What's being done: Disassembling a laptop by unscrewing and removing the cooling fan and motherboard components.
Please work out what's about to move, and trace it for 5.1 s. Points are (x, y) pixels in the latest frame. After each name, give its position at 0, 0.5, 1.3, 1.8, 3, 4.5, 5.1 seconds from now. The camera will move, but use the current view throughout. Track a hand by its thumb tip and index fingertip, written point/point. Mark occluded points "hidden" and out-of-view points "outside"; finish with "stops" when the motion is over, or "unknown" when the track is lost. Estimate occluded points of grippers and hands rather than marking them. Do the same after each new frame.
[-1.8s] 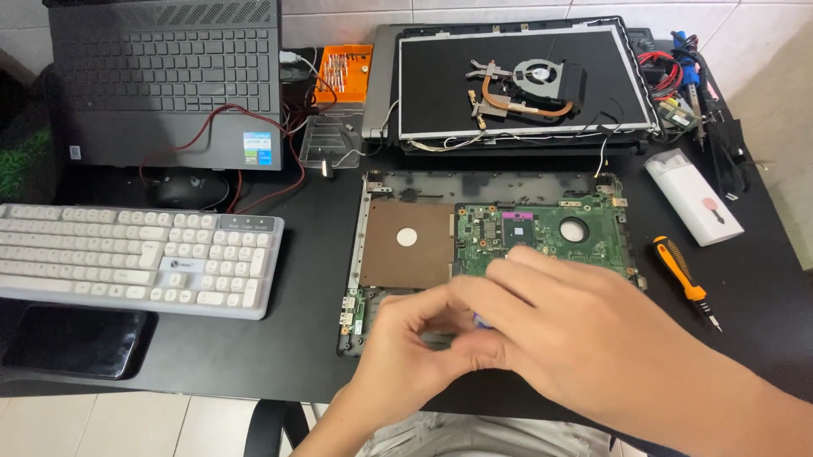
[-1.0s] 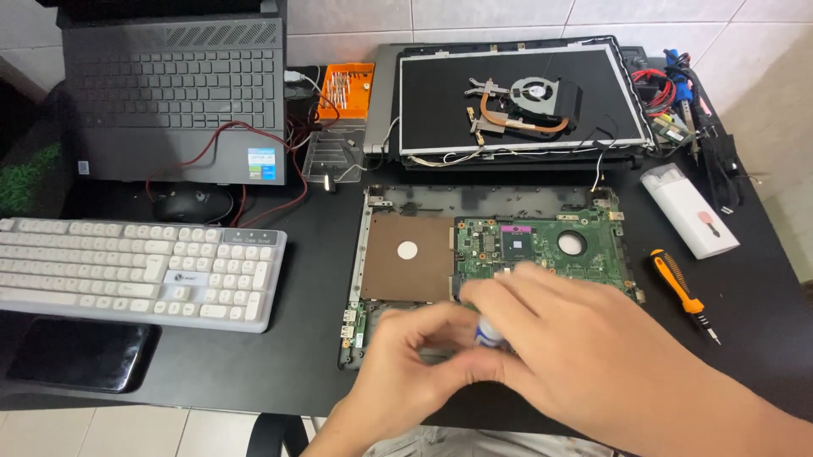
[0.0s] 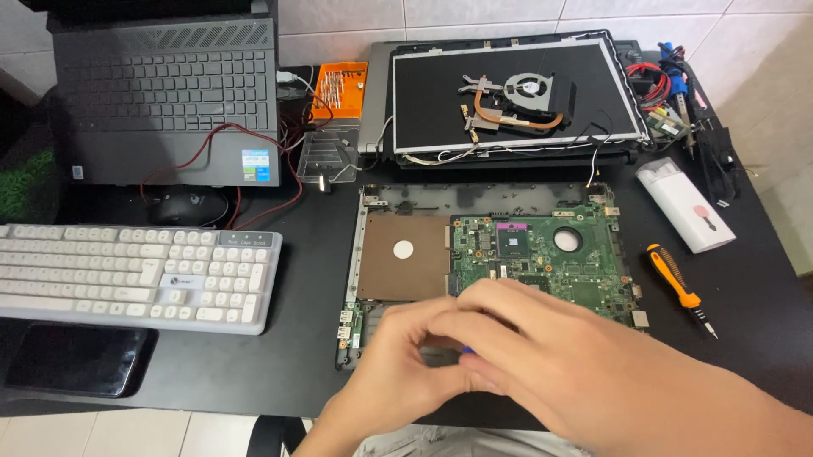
blue and grey screwdriver: (466, 349) (442, 336) (344, 270) (334, 274) stops
left hand: (505, 375)/(491, 352) (492, 381)/(462, 348) (381, 282)/(366, 268) (363, 279)/(351, 270) (368, 282)/(354, 275) (372, 285)/(357, 275) (373, 286)/(355, 275)
right hand: (472, 376)/(436, 343) (494, 344)/(495, 316) (466, 372)/(483, 376) (479, 415)/(470, 380) (461, 376)/(480, 373) (467, 377)/(477, 381) (461, 373)/(479, 372)

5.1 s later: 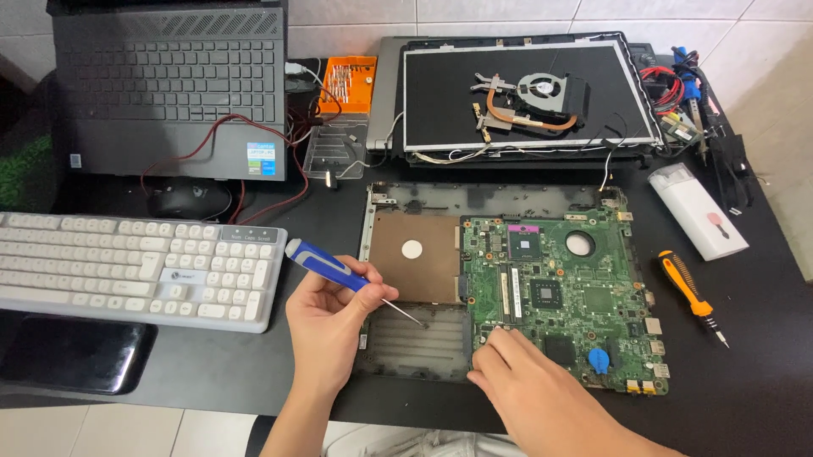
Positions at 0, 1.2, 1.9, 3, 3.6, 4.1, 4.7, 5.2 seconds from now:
blue and grey screwdriver: (348, 277) (352, 275) (744, 323) (782, 358) (759, 371) (768, 362) (778, 365) (760, 370)
left hand: (384, 288)/(366, 275) (363, 269)/(370, 265) (777, 364)/(761, 360) (786, 404)/(773, 387) (754, 384)/(723, 393) (734, 376)/(785, 377) (794, 408)/(772, 372) (791, 404)/outside
right hand: (469, 378)/(487, 377) (547, 298)/(542, 292) outside/(789, 297) (768, 366)/(785, 346) (807, 383)/(735, 342) (809, 385)/(749, 329) (748, 379)/(773, 377) (760, 387)/(738, 362)

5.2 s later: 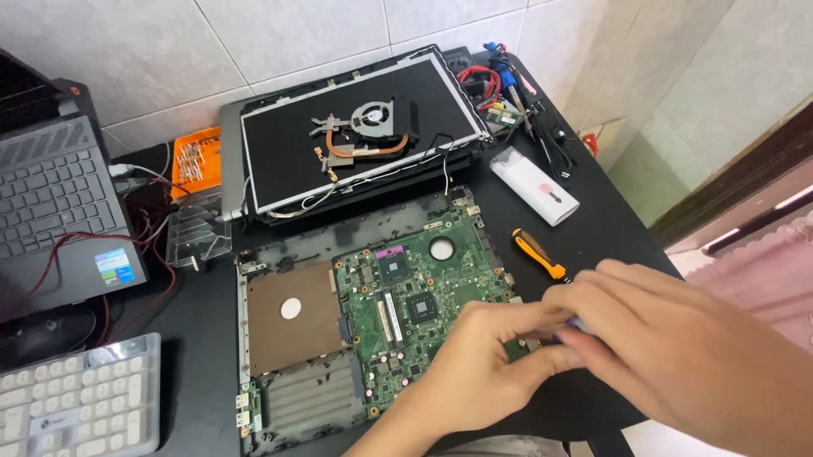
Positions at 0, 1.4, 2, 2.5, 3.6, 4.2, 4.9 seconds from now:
blue and grey screwdriver: (568, 328) (560, 327) (568, 319) (566, 319) (556, 344) (564, 331) (552, 337)
left hand: (586, 353)/(598, 315) (573, 348)/(580, 344) (583, 352)/(571, 343) (581, 354)/(576, 332) (582, 371)/(577, 359) (569, 347)/(578, 323) (585, 369)/(575, 349)
right hand: (575, 341)/(559, 323) (573, 342)/(523, 310) (549, 328)/(567, 304) (545, 336)/(576, 325) (562, 350)/(553, 320) (552, 350)/(538, 311) (560, 333)/(564, 330)

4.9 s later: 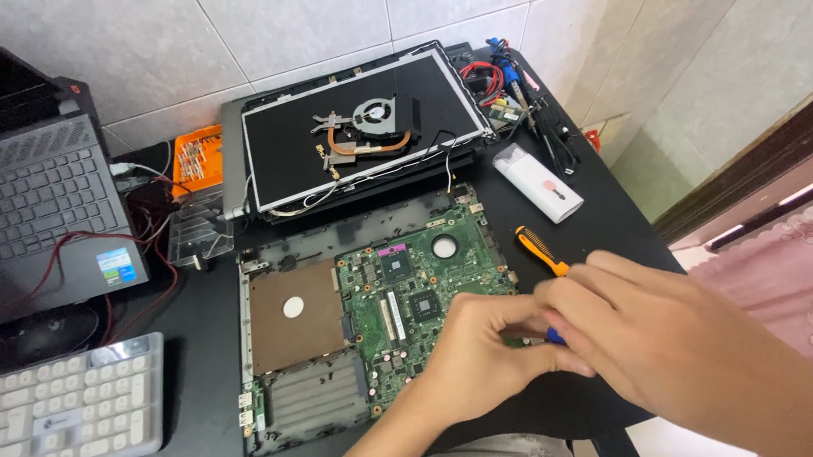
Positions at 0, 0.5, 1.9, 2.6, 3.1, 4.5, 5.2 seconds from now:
blue and grey screwdriver: (556, 335) hidden (513, 306) (397, 283) (367, 290) (176, 343) (384, 172)
left hand: (591, 367)/(580, 348) (586, 369)/(567, 338) (568, 345)/(535, 328) (451, 299)/(427, 286) (414, 301)/(395, 294) (207, 324)/(194, 327) (419, 187)/(410, 178)
right hand: (565, 331)/(569, 328) (560, 341)/(529, 311) (549, 364)/(554, 368) (547, 362)/(546, 365) (549, 362)/(553, 365) (341, 355)/(346, 351) (468, 126)/(461, 121)

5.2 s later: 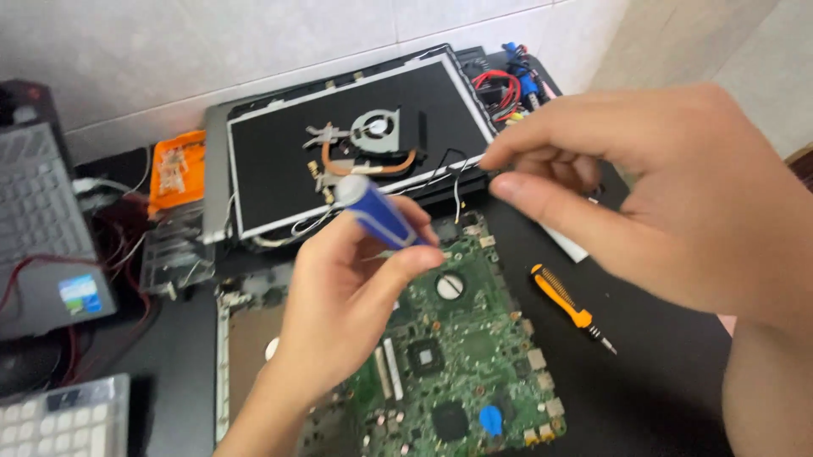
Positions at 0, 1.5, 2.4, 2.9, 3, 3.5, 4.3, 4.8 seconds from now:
blue and grey screwdriver: (394, 228) (484, 150) (493, 152) (504, 165) (500, 167) (505, 165) stops
left hand: (437, 252)/(425, 236) (499, 193)/(473, 211) (503, 186)/(511, 189) (515, 195)/(493, 206) (512, 195)/(499, 207) (513, 183)/(527, 169) (526, 200)/(510, 180) (524, 200)/(495, 175)
right hand: (507, 185)/(496, 176) (468, 152)/(500, 171) (474, 153)/(534, 178) (496, 165)/(533, 193) (511, 159)/(530, 190) (516, 143)/(523, 176) (478, 164)/(522, 176) (492, 152)/(527, 176)

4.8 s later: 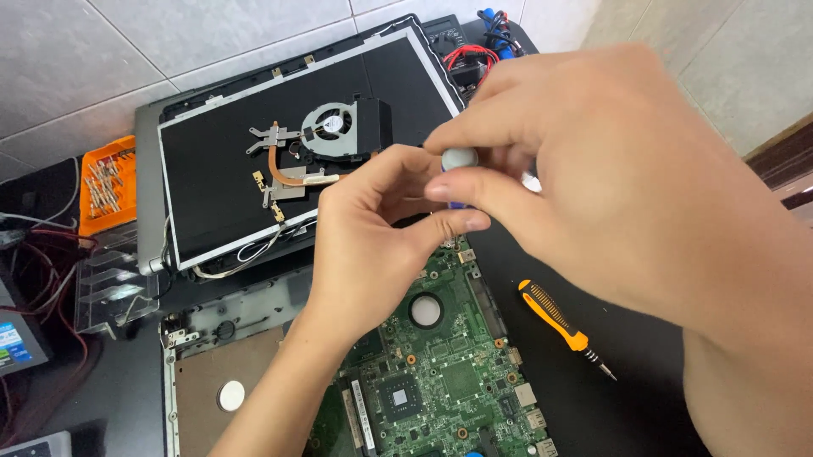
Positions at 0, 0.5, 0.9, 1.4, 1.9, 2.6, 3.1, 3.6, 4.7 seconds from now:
left hand: (487, 222)/(449, 194) (476, 215)/(474, 171) (455, 209)/(469, 152) (475, 221)/(467, 185) (473, 211)/(480, 156) (473, 209)/(468, 186) (484, 212)/(465, 205) (482, 214)/(468, 185) (473, 217)/(456, 209)
right hand: (437, 176)/(484, 203) (450, 170)/(436, 153) (426, 175)/(417, 180) (434, 174)/(432, 165) (461, 164)/(439, 140) (424, 187)/(435, 150) (424, 192)/(434, 162) (438, 167)/(434, 184) (432, 174)/(424, 165)

